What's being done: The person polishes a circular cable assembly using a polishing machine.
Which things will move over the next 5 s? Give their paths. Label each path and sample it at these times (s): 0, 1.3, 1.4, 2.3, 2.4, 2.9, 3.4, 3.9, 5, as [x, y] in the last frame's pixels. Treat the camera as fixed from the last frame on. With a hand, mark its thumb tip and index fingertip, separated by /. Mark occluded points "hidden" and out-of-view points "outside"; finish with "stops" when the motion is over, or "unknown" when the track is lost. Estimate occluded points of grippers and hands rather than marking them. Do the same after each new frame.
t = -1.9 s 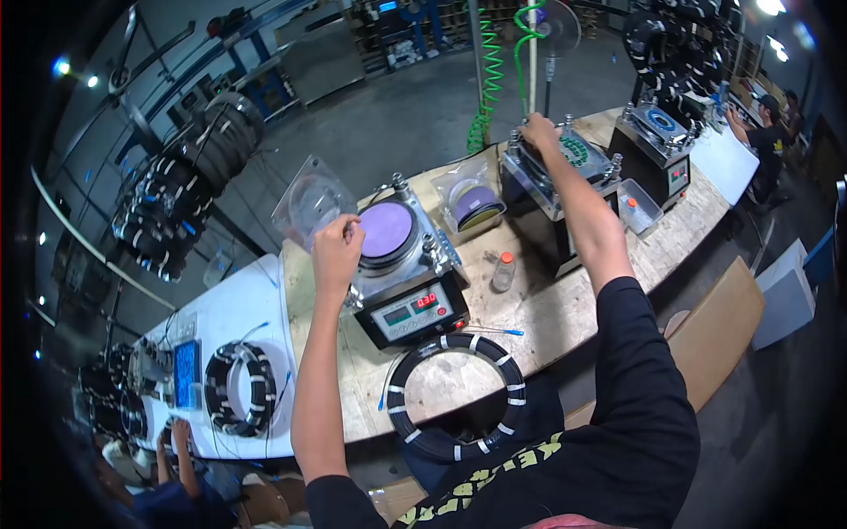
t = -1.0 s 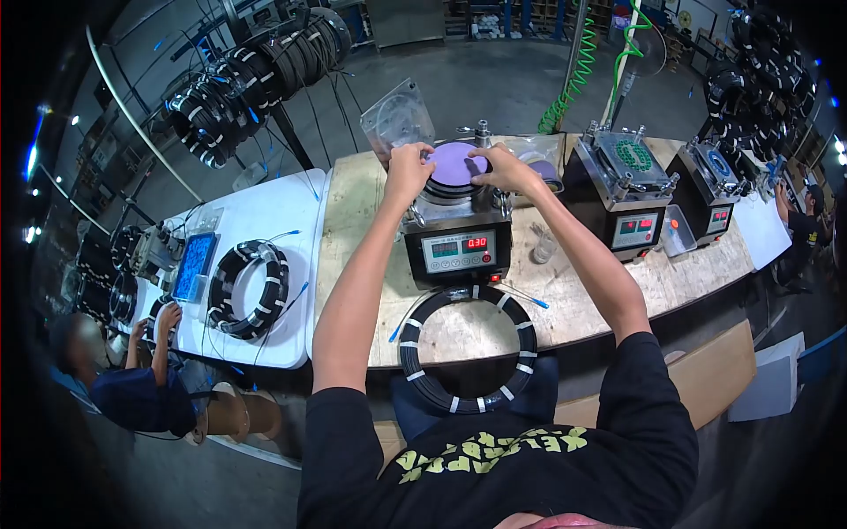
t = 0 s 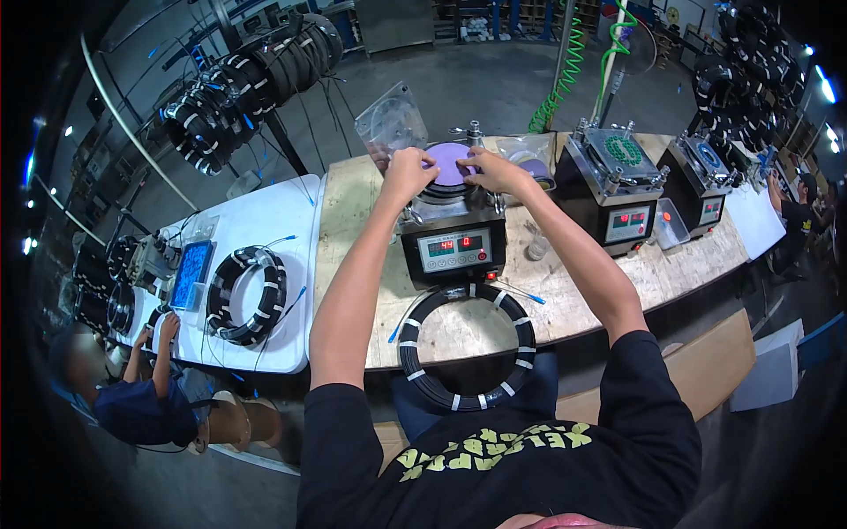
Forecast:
square metal polishing plate with green connectors: [392, 126] [389, 125] [388, 126] [390, 125] [391, 124] [391, 124] [391, 126] [438, 135] [442, 162]
small clear bottle with orange cap: [537, 246] [494, 157] [482, 163] [446, 149] [450, 144] [555, 213] [552, 226] [550, 238] [550, 238]
left hand: [439, 172]/[432, 161] [381, 160]/[378, 135] [384, 159]/[378, 133] [407, 160]/[402, 149] [410, 163]/[402, 151] [423, 175]/[406, 163] [392, 153]/[368, 147] [407, 163]/[412, 136] [409, 177]/[395, 159]
right hand: [463, 181]/[455, 160] [507, 167]/[491, 145] [499, 159]/[477, 147] [448, 162]/[434, 161] [451, 156]/[437, 149] [543, 212]/[557, 194] [547, 187]/[565, 170] [447, 129]/[448, 144] [470, 160]/[481, 143]

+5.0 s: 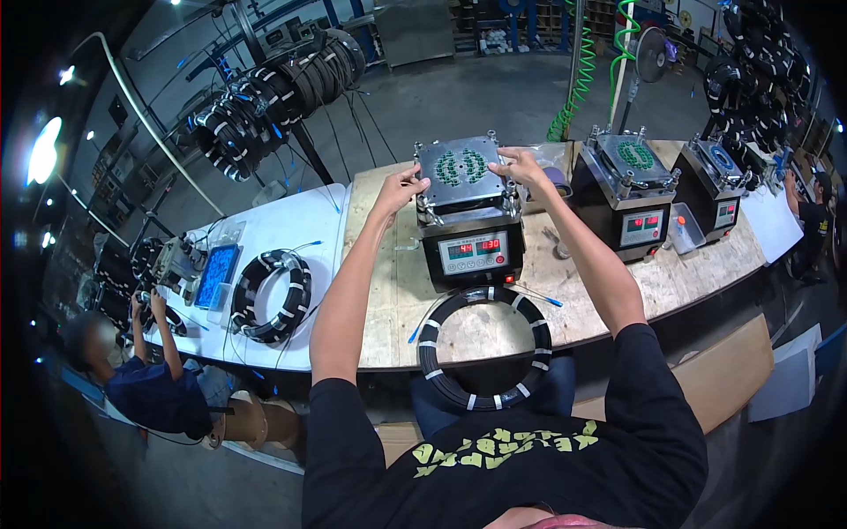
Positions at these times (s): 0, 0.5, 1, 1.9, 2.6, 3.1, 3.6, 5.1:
black cable coil with white tape bands: [484, 349] [484, 349] [484, 349] [484, 349] [486, 348] [530, 339] [648, 275] [666, 196]
left hand: [429, 183]/[417, 167] [426, 184]/[413, 170] [441, 204]/[422, 155] [403, 190]/[399, 165] [438, 316]/[424, 313] [493, 326]/[472, 309] [620, 241]/[598, 234] [602, 145]/[599, 146]
right hand: [487, 167]/[497, 151] [497, 168]/[502, 151] [492, 197]/[496, 158] [497, 156]/[498, 135] [523, 296]/[527, 290] [568, 327]/[579, 307] [691, 255]/[695, 253] [680, 154]/[676, 157]

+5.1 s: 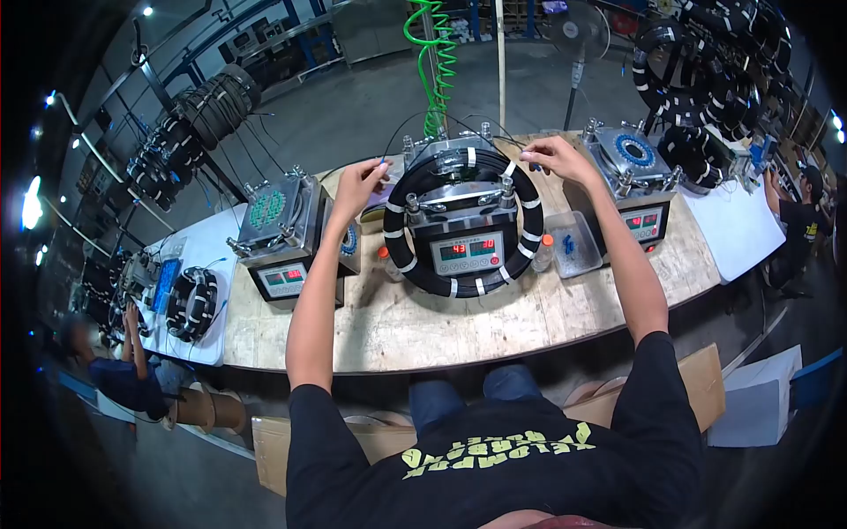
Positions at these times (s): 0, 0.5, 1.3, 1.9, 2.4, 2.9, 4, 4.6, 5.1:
black cable coil with white tape bands: [463, 222] [455, 205] [455, 187] [453, 188] [452, 194] [454, 200] [462, 208] stops
left hand: [385, 165]/[392, 164] [424, 131]/[428, 128] [437, 142]/[438, 140] [439, 145]/[433, 146] [439, 143]/[434, 143] [441, 145]/[434, 144] [383, 207]/[391, 207] stops
right hand: [523, 155]/[526, 159] [468, 127]/[465, 129] [458, 140]/[457, 134] [455, 141]/[456, 134] [456, 148]/[462, 140] [456, 150]/[458, 141] [486, 121]/[489, 134] [481, 121]/[489, 123] [490, 110]/[486, 116]

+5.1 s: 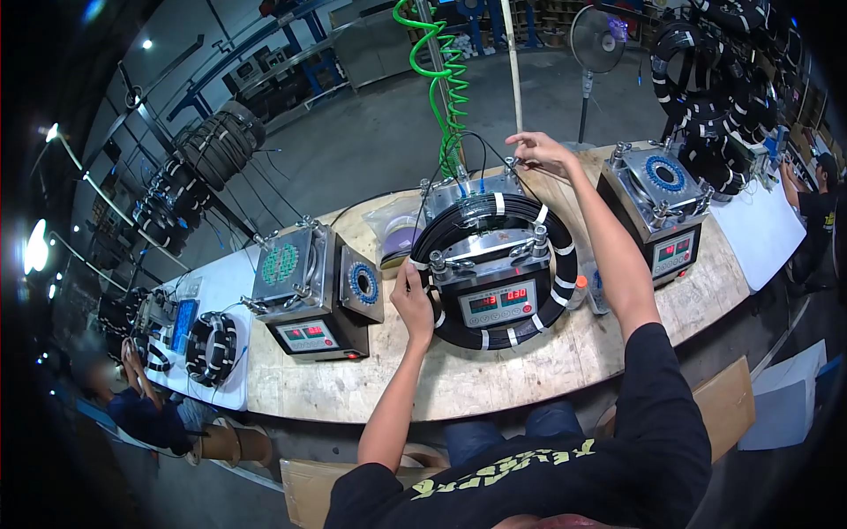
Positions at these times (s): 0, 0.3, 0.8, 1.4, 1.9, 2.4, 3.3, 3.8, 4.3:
left hand: [411, 265]/[412, 258] [408, 265]/[418, 267] [408, 265]/[417, 266] [437, 174]/[424, 168] [410, 174]/[414, 181] [409, 173]/[406, 177] [425, 238]/[416, 221] [444, 282]/[426, 274] [427, 284]/[417, 279]
right hand: [512, 142]/[507, 148] [506, 150]/[508, 150] [494, 151]/[497, 143] [534, 191]/[528, 174] [554, 214]/[544, 208] [555, 215]/[547, 211] [558, 217]/[550, 209] stops

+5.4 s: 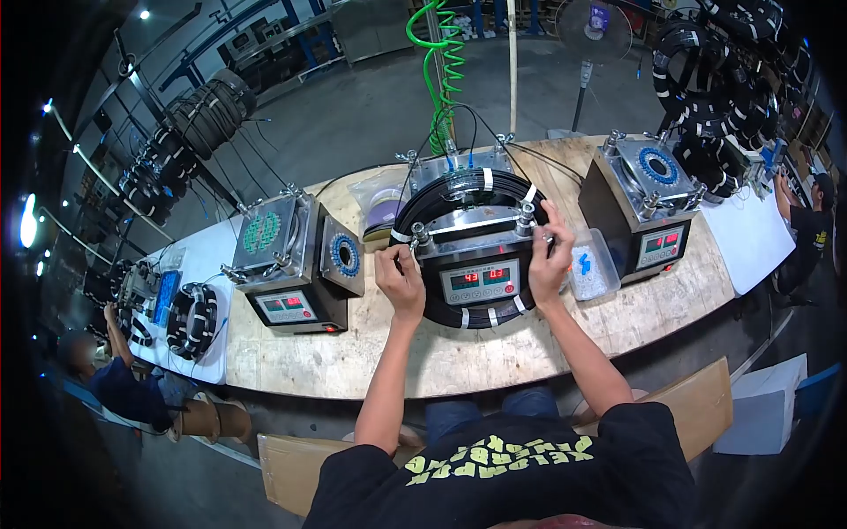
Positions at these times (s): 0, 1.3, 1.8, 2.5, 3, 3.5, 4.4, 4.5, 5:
left hand: [404, 247]/[402, 251] [403, 248]/[403, 251] [405, 249]/[403, 252] [406, 249]/[395, 246] [408, 248]/[402, 254] [410, 250]/[404, 259] [401, 145]/[406, 155] [400, 147]/[406, 154] [395, 154]/[403, 159]
right hand: [535, 229]/[542, 228] [550, 214]/[551, 204] [547, 219]/[554, 196] [505, 292]/[528, 246] [504, 290]/[525, 250] [540, 241]/[551, 220] [503, 131]/[498, 135] [503, 128]/[498, 129] [508, 139]/[497, 145]

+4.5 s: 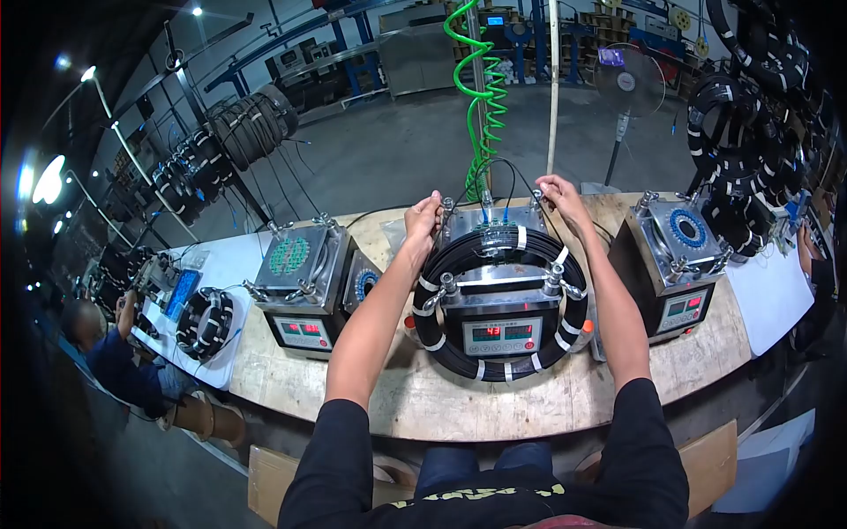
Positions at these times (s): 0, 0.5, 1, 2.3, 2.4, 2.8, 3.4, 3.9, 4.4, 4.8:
left hand: [437, 192]/[442, 199] [431, 201]/[439, 205] [463, 225]/[454, 206] [437, 239]/[441, 251] [435, 240]/[440, 250] [415, 274]/[422, 297] [414, 286]/[434, 295] [438, 320]/[420, 305] stops
right hand: [539, 183]/[535, 184] [545, 198]/[532, 201] [527, 228]/[537, 202] [557, 236]/[553, 248] [558, 236]/[555, 249] [569, 248]/[557, 269] [588, 271]/[567, 291] [565, 304]/[574, 293] [564, 308]/[573, 301] [566, 309]/[574, 300]

